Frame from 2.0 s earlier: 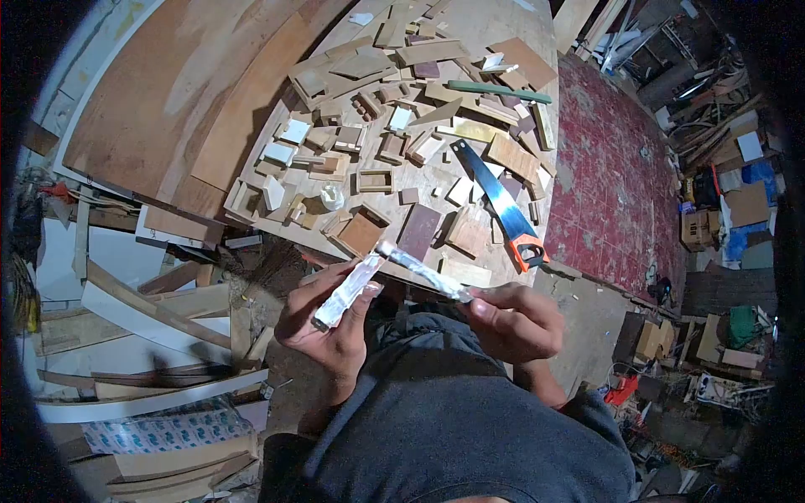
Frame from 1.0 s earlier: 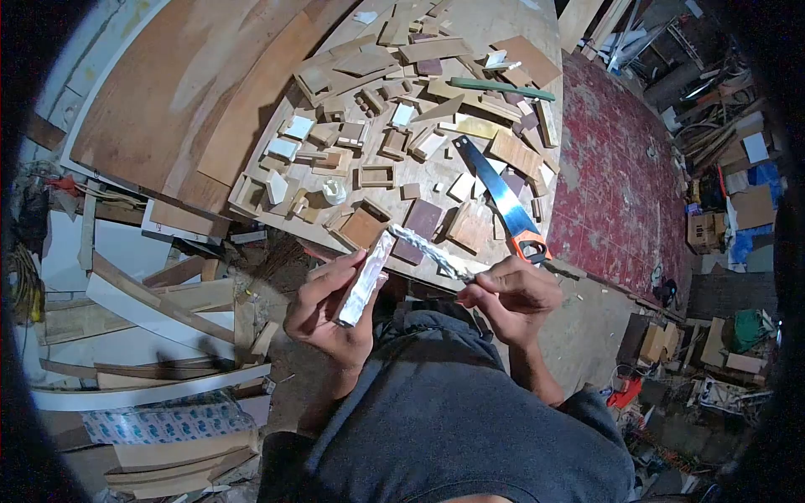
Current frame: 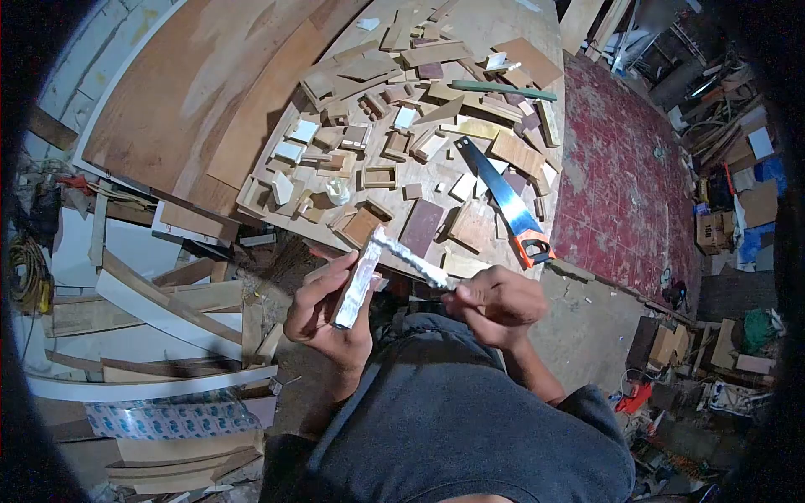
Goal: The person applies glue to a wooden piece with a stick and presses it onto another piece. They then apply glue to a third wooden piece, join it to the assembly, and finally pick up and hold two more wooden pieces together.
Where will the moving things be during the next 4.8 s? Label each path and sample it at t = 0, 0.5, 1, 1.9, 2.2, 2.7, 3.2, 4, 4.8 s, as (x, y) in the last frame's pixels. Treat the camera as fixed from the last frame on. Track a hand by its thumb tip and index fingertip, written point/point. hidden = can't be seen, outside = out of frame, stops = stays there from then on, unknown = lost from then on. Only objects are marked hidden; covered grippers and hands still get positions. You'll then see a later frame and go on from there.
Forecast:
wooden strip with white glued edge: (358, 279) (364, 283) (373, 282) (366, 266) (355, 265) (352, 262) (359, 269) (383, 264) (390, 242)
glue-coated stick: (416, 263) (413, 281) (436, 265) (421, 253) (414, 247) (405, 260) (413, 254) (423, 282) (422, 278)
left hand: (367, 279)/(336, 270) (372, 281)/(341, 274) (374, 280)/(351, 273) (376, 266)/(344, 255) (365, 263)/(336, 255) (354, 264)/(332, 253) (365, 270)/(340, 262) (380, 271)/(364, 259) (390, 248)/(374, 232)
right hand: (456, 300)/(460, 288) (455, 314)/(458, 304) (470, 296)/(475, 291) (465, 284)/(465, 281) (453, 278)/(457, 275) (444, 288)/(448, 285) (450, 283)/(460, 280) (460, 309)/(468, 305) (462, 306)/(471, 303)

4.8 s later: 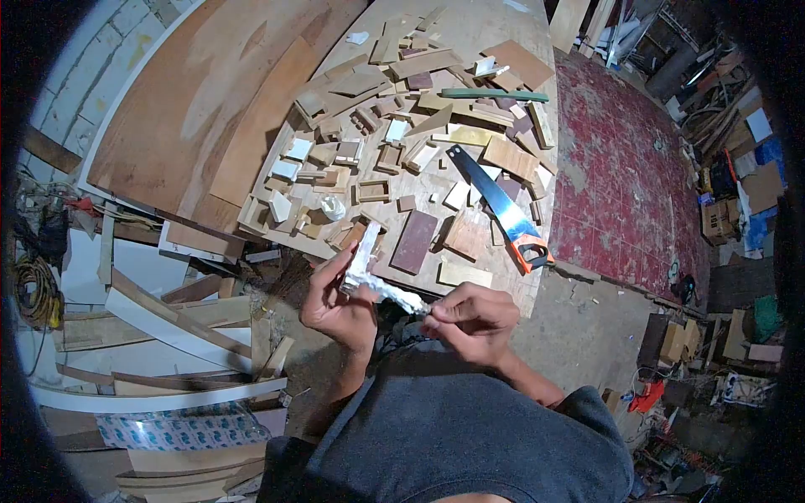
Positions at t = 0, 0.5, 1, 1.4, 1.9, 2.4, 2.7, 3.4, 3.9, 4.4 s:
wooden strip with white glued edge: (360, 259) (349, 254) (348, 258) (352, 259) (355, 257) (355, 253) (354, 255) (350, 241) stops
glue-coated stick: (391, 292) (389, 272) (395, 254) (393, 259) (381, 285) (384, 292) (408, 240) (403, 227) (416, 206) (404, 222)
left hand: (361, 265)/(343, 251) (349, 263)/(334, 249) (353, 263)/(332, 252) (358, 264)/(335, 255) (362, 263)/(340, 252) (358, 260)/(334, 248) (360, 257)/(337, 245) (358, 240)/(336, 231) stops
right hand: (431, 318)/(439, 315) (428, 300)/(436, 297) (431, 287)/(438, 283) (429, 288)/(436, 282) (423, 309)/(431, 304) (428, 308)/(436, 303) (440, 267)/(448, 264) (437, 254)/(442, 248) (453, 231)/(460, 213) (442, 243)/(445, 243)

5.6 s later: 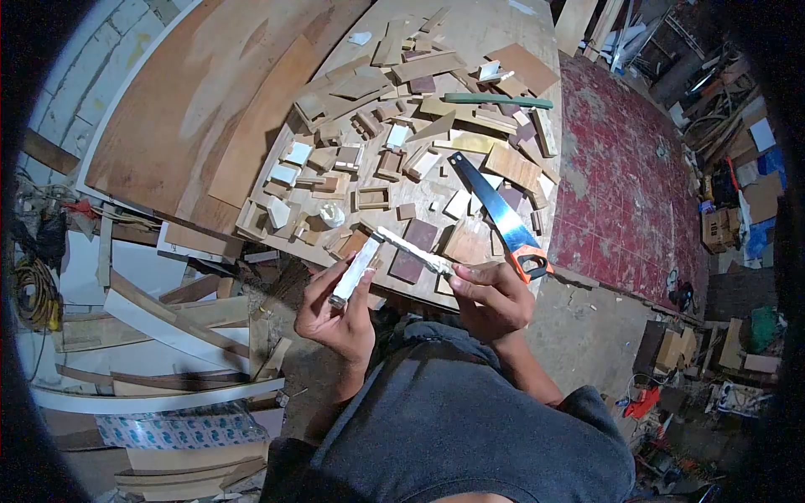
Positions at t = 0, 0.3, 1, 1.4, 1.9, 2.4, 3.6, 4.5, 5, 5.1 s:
wooden strip with white glued edge: (355, 270) (350, 272) (331, 284) (314, 281) (275, 292) (271, 316) (463, 319) (502, 329) (507, 319) (507, 316)
glue-coated stick: (416, 251) (416, 256) (390, 271) (371, 275) (350, 233) (330, 211) stops
left hand: (363, 272)/(340, 263) (357, 275)/(335, 266) (339, 285)/(317, 278) (323, 282)/(306, 276) (280, 295)/(273, 294) (275, 316)/(270, 314) (452, 336)/(469, 315) (491, 333)/(502, 329) (493, 320)/(506, 321) (494, 318)/(508, 319)
right hand: (451, 282)/(455, 279) (448, 286)/(452, 281) (430, 308)/(427, 300) (393, 308)/(392, 303) (356, 244)/(357, 239) (329, 210)/(328, 209) (477, 358)/(467, 287) (510, 354)/(509, 302) (512, 346)/(516, 293) (512, 340)/(515, 290)

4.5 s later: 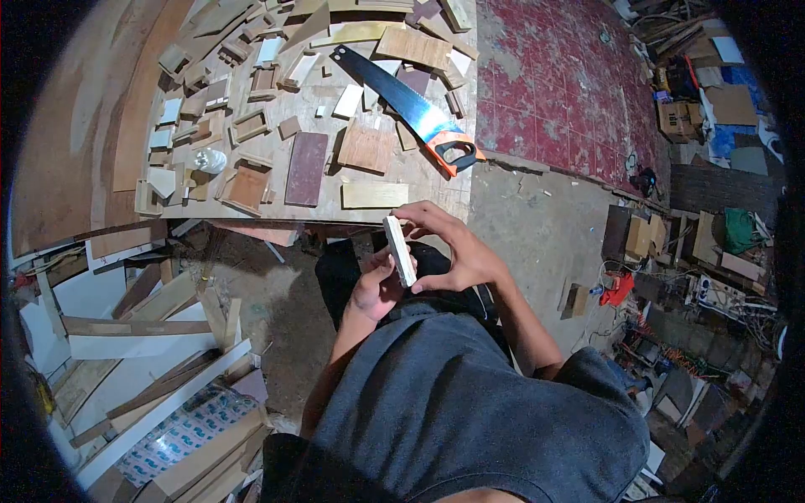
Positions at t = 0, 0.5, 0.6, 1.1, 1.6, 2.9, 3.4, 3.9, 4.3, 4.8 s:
wooden strip with white glued edge: (400, 251) (409, 234) (409, 229) (394, 150) stops
left hand: (389, 259)/(407, 248) (394, 238)/(415, 235) (394, 234)/(417, 232) (346, 225)/(355, 230) (348, 216)/(350, 225) (355, 189)/(357, 192) (367, 163)/(369, 171) (384, 162)/(382, 169) (384, 162)/(381, 169) (366, 179)/(360, 182)
right hand: (417, 288)/(396, 213) (420, 273)/(412, 197) (420, 265)/(411, 193) (393, 167)/(400, 126) (384, 167)/(394, 128) (397, 147)/(405, 138) (389, 145)/(396, 129) (389, 146)/(396, 130) (389, 148)/(397, 130) (391, 150)/(396, 147)

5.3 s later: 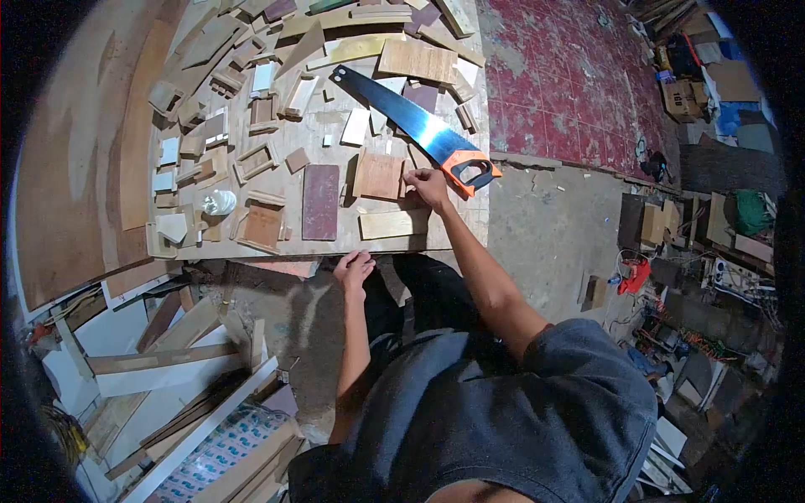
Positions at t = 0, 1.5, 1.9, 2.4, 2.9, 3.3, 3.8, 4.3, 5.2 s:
left hand: (366, 254)/(360, 250) (353, 295)/(352, 293) (346, 304)/(345, 301) (353, 300)/(354, 299) (347, 289)/(352, 289) (343, 283)/(346, 287) (341, 273)/(346, 278) (345, 268)/(352, 275) (350, 271)/(351, 278)
right hand: (406, 176)/(407, 176) (407, 183)/(413, 193) (405, 183)/(411, 192) (406, 180)/(413, 190) (408, 181)/(413, 189) (407, 182)/(414, 190) (411, 177)/(419, 189) (432, 176)/(438, 174) (417, 169)/(427, 160)

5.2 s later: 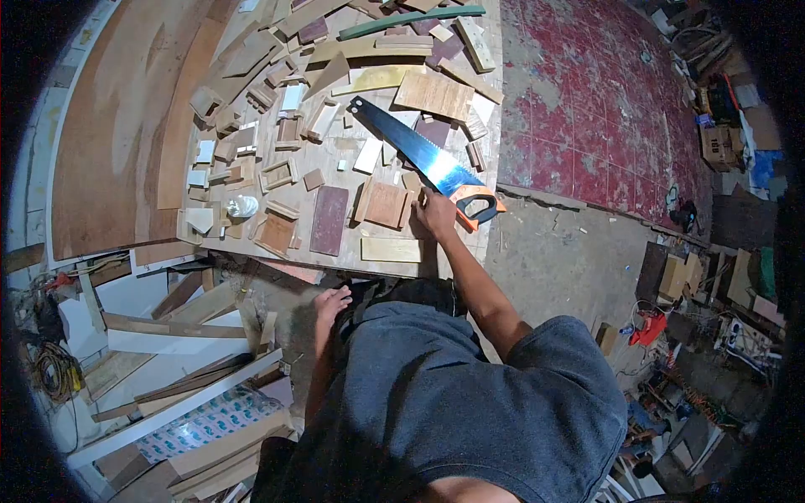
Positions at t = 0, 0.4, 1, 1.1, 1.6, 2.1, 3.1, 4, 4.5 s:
small layered wooden block: (475, 156) (475, 156) (475, 156) (475, 156) (475, 156) (475, 156) (475, 156) (422, 214) (394, 251)
left hand: (343, 286)/(345, 293) (345, 288)/(344, 294) (342, 285)/(346, 287) (342, 285)/(346, 287) (351, 289)/(349, 293) (354, 291)/(351, 293) (345, 284)/(348, 292) (369, 260)/(363, 238) (380, 268)/(370, 239)
right hand: (416, 202)/(427, 195) (416, 201)/(426, 198) (418, 205)/(428, 194) (419, 204)/(427, 194) (424, 204)/(431, 196) (418, 202)/(432, 189) (454, 178)/(464, 176) (426, 233)/(422, 206) (413, 269)/(395, 240)

